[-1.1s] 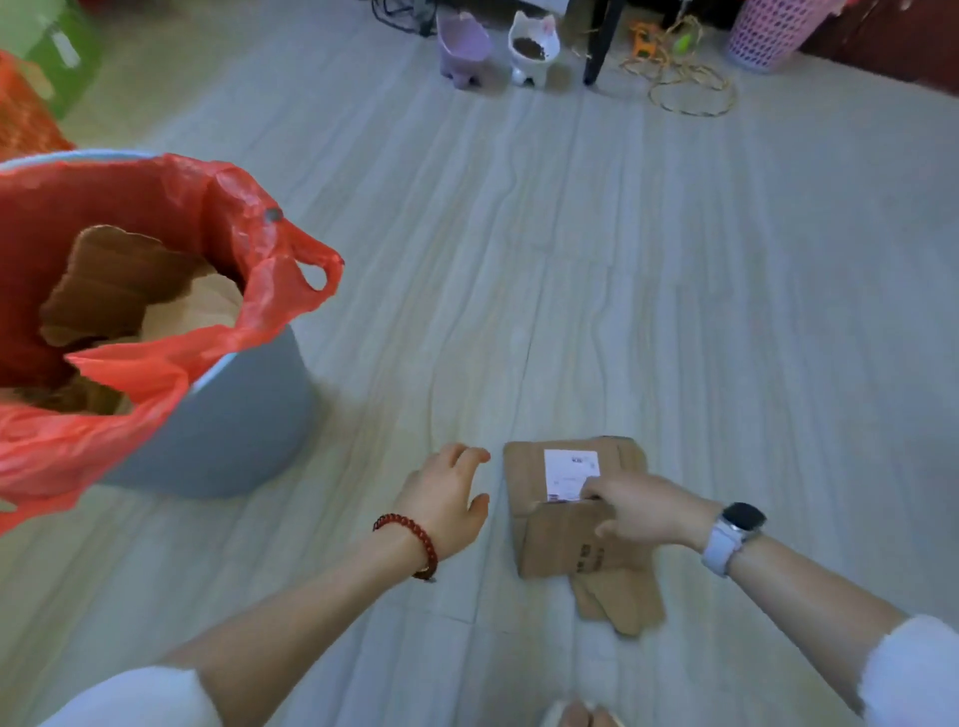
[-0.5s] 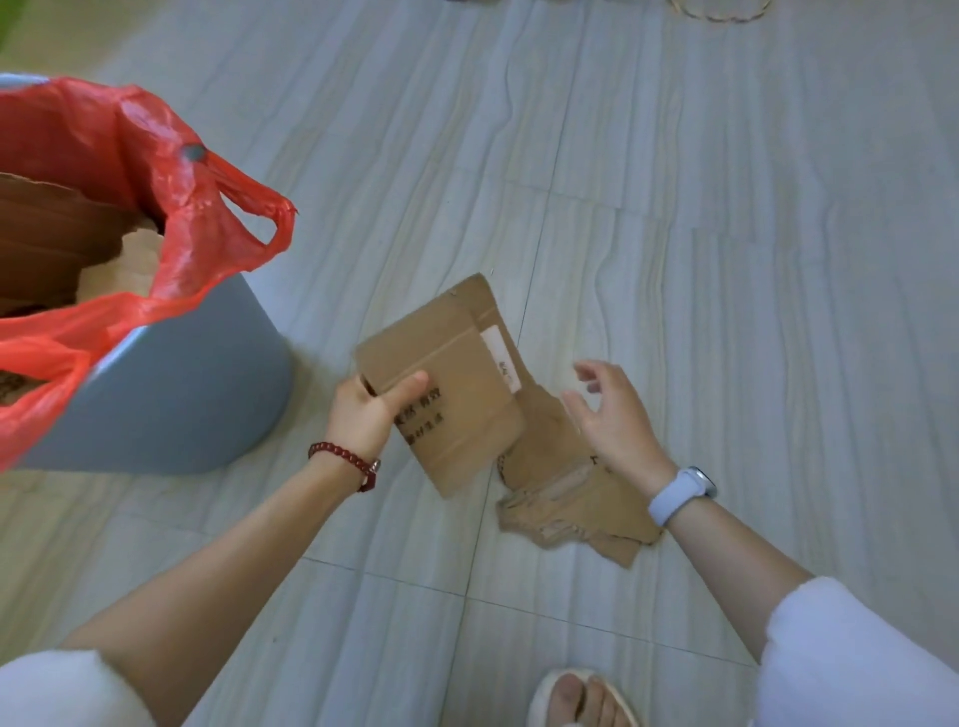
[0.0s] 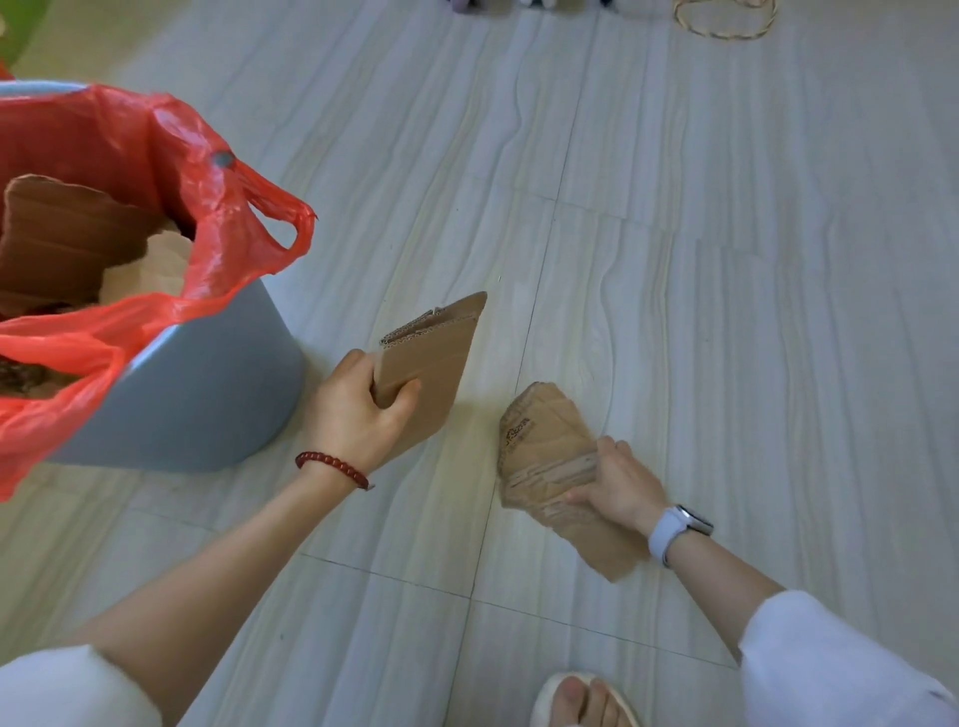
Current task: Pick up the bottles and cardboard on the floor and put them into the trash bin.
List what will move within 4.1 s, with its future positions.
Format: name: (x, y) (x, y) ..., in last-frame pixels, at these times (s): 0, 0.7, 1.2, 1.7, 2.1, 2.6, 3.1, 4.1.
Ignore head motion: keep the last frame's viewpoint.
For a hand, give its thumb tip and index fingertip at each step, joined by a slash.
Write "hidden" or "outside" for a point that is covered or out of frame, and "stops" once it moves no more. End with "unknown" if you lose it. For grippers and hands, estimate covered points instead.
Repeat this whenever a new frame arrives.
folded cardboard with white label: (427, 367) outside outside outside stops
torn cardboard piece: (562, 477) outside outside outside (17, 301) stops
blue trash bin with red bag: (127, 277) (127, 277) (127, 277) (127, 277) (129, 306) (257, 402) hidden hidden
left hand: (417, 373)/(396, 376) outside outside outside outside outside unknown
right hand: (560, 488)/(593, 455) outside outside outside (165, 207)/(154, 111) (431, 231)/(430, 149) unknown

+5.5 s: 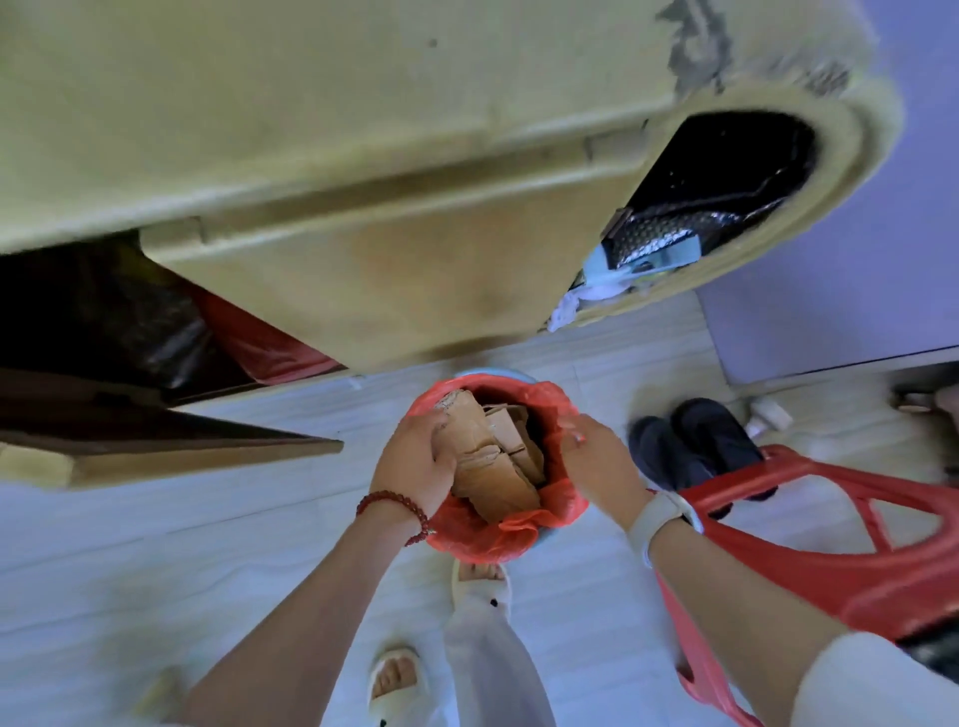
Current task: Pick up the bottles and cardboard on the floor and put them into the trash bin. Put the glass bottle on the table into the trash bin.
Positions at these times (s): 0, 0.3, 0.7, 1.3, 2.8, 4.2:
blue trash bin with red bag: (496, 465) (496, 465) (496, 465) (496, 465) (496, 465) (581, 398)
green glass bottle: hidden hidden hidden hidden (482, 434) (563, 370)
green glass bottle: hidden hidden hidden hidden (510, 463) (590, 403)
left hand: (442, 435)/(448, 414) (75, 105)/(125, 36) unknown
right hand: (570, 434)/(555, 420) (549, 115)/(478, 107) unknown

